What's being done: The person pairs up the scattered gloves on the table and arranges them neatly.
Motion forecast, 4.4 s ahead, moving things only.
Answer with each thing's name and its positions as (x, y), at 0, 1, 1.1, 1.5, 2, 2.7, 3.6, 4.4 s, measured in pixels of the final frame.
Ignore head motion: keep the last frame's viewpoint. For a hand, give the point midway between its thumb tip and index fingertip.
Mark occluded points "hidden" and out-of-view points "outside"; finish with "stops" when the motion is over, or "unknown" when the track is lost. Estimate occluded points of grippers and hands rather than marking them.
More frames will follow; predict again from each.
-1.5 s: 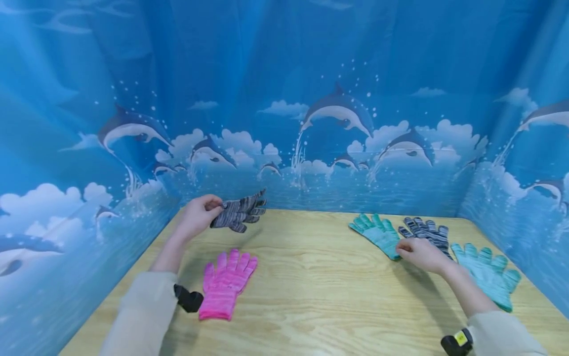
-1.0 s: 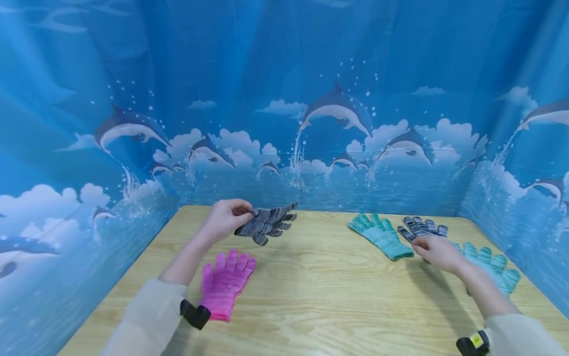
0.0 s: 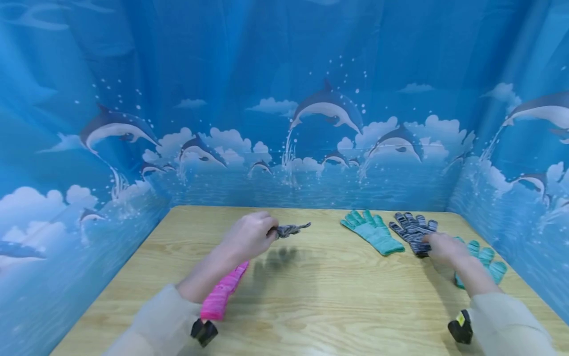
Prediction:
gray and black striped knit glove: (286, 231) (288, 237) (288, 237) (287, 237) (287, 233) (289, 233) (295, 253) (300, 273)
gray and black striped knit glove: (415, 233) (415, 233) (414, 233) (418, 229) (421, 220) (383, 216) (367, 223) (361, 225)
left hand: (275, 231) (277, 235) (277, 235) (275, 233) (277, 231) (278, 230) (285, 251) (291, 285)
right hand: (427, 247) (424, 252) (424, 251) (428, 238) (433, 219) (400, 215) (382, 220) (377, 222)

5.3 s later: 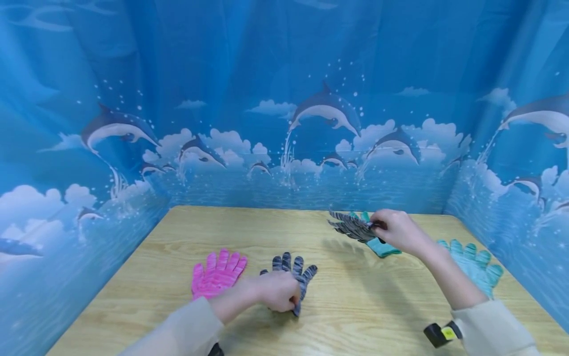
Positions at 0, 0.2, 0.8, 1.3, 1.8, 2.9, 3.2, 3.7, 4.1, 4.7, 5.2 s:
gray and black striped knit glove: (293, 276) (292, 276) (291, 279) (292, 281) (291, 283) (288, 292) (288, 292) hidden hidden hidden hidden
gray and black striped knit glove: (357, 228) (355, 230) (354, 230) (353, 232) (347, 234) (302, 241) (294, 262) (290, 276) (289, 280) stops
left hand: (291, 308) (292, 313) (291, 318) (286, 322) (289, 322) (285, 242) (280, 249) (266, 274) (264, 281) stops
right hand: (371, 226) (371, 227) (370, 227) (368, 230) (361, 232) (319, 248) (306, 265) (281, 300) (281, 315) stops

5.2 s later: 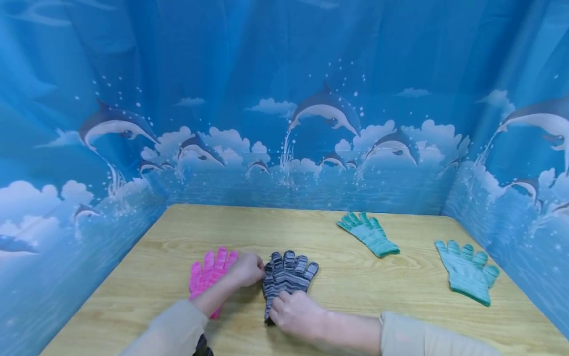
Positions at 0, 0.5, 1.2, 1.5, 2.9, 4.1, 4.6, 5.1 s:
left hand: (260, 278) (259, 280) (257, 280) (257, 279) (271, 319) (278, 322) (285, 320) (285, 321)
right hand: (277, 312) (284, 316) (284, 319) (290, 321) (301, 320) (300, 323) (311, 274) (311, 268)

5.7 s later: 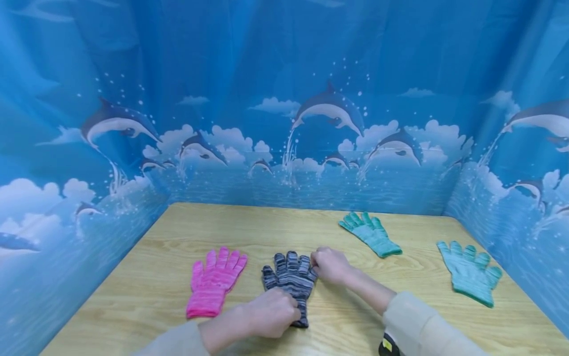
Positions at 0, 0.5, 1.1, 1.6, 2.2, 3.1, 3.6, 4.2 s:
right hand: (314, 268) (314, 264) (305, 257) (304, 258) (303, 258) (303, 254) (305, 259) (293, 252)

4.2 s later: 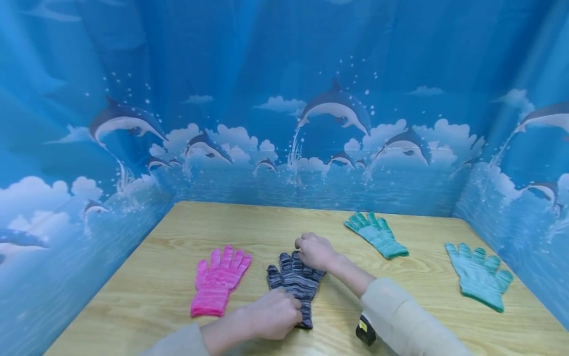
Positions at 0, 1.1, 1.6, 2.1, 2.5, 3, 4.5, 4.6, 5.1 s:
right hand: (298, 252) (295, 254) (292, 255) (297, 254) (299, 253) (286, 252) (281, 258) stops

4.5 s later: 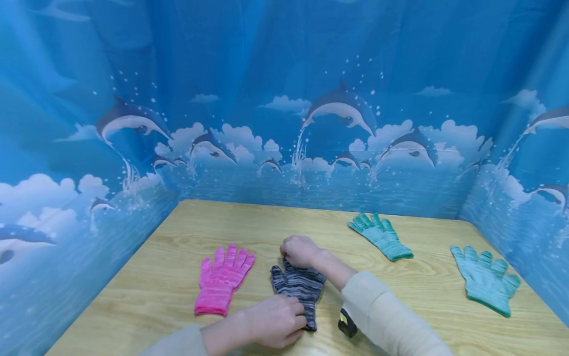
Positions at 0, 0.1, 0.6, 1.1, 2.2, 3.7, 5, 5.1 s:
left hand: (300, 331) (300, 331) (299, 332) (299, 331) (285, 286) (276, 272) stops
right hand: (284, 258) (282, 259) (283, 258) (286, 265) (295, 269) (294, 323) stops

